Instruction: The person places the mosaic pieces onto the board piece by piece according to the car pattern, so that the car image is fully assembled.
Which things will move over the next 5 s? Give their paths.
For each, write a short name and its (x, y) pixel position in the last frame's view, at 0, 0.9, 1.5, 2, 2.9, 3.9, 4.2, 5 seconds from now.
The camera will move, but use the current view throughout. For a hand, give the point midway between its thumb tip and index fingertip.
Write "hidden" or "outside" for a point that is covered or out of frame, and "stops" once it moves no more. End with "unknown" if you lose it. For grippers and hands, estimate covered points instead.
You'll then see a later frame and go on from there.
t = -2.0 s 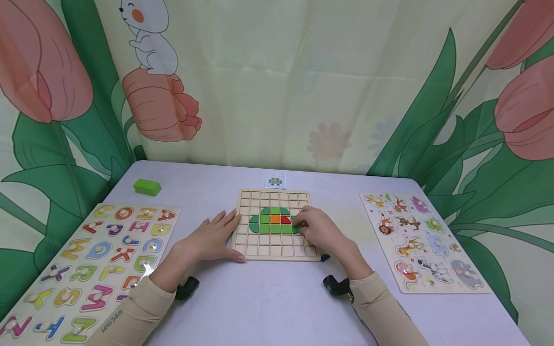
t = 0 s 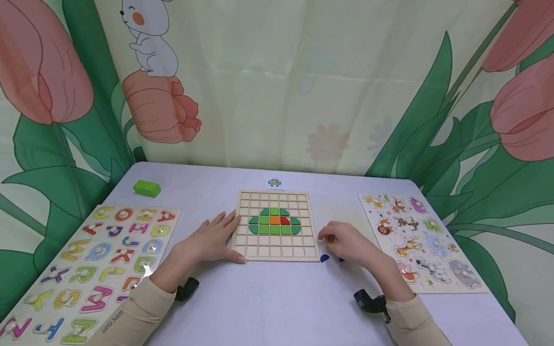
blue semicircle mosaic piece: (325, 258) (323, 258) (323, 256) (322, 250) (306, 243) (285, 241) stops
right hand: (325, 244) (327, 261) (328, 258) (323, 254) (309, 247) (287, 242) stops

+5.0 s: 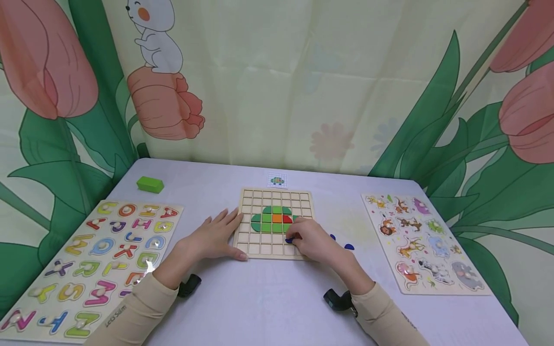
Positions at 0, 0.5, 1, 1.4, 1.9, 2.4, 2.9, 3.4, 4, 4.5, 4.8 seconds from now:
blue semicircle mosaic piece: (332, 237) (332, 237) hidden hidden hidden (331, 236) (330, 235) (330, 236) (326, 234) (310, 230) (298, 231)
right hand: (291, 241) (289, 242) (297, 238) (311, 234) (329, 235) (334, 238) (335, 239) (334, 240) (330, 238) (312, 234) (302, 235)

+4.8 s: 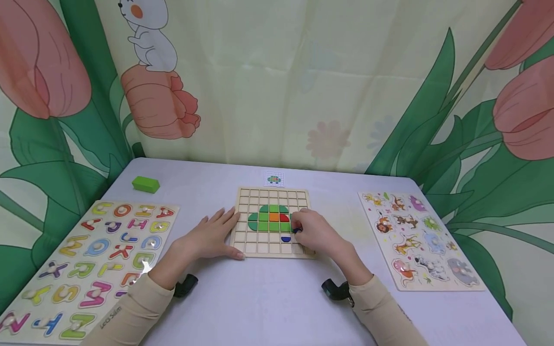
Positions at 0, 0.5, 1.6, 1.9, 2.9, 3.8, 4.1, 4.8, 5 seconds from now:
blue semicircle mosaic piece: (341, 255) (341, 255) (341, 255) (341, 255) (341, 255) (340, 253) (338, 252) (332, 248) (330, 247)
right hand: (299, 234) (289, 236) (292, 235) (301, 232) (333, 245) (339, 255) (337, 255) (336, 252) (333, 251)

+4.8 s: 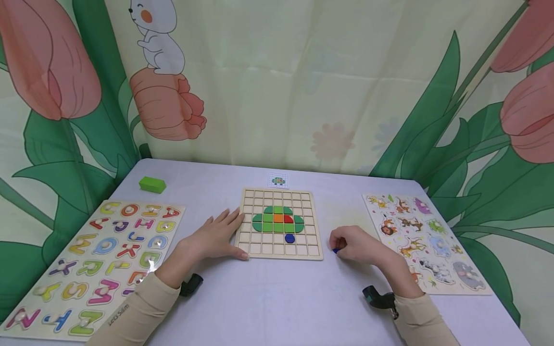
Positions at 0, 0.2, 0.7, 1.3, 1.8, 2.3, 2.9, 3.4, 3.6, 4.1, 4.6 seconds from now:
blue semicircle mosaic piece: (336, 250) (334, 249) (328, 247) (327, 247) (325, 247) (326, 247) (318, 241) (302, 242) (295, 242) (275, 238) (267, 237)
right hand: (340, 253) (337, 253) (332, 251) (332, 251) (329, 250) (329, 251) (322, 246) (304, 247) (297, 248) (277, 244) (268, 241)

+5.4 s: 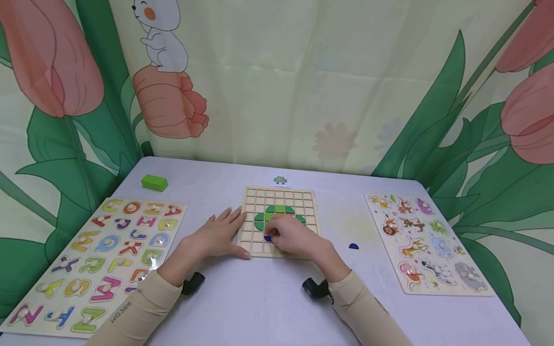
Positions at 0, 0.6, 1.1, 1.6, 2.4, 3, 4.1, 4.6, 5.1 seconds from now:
blue semicircle mosaic piece: (353, 246) (353, 246) hidden hidden (353, 246) (350, 246) (338, 240) (324, 234) (298, 231)
right hand: (272, 238) (290, 235) (311, 237) (337, 239) (354, 245) (353, 247) (341, 242) (325, 238) (300, 235)

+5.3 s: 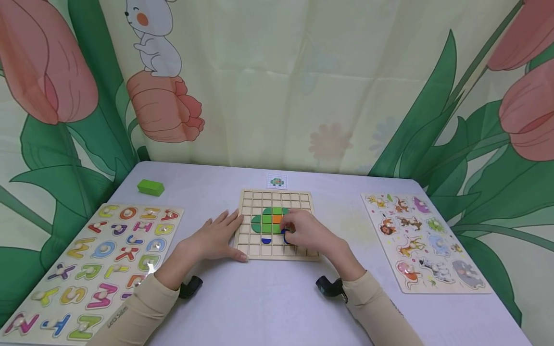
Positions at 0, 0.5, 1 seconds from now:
blue semicircle mosaic piece: (284, 231) (266, 234) hidden
right hand: (287, 235) (269, 238) unknown

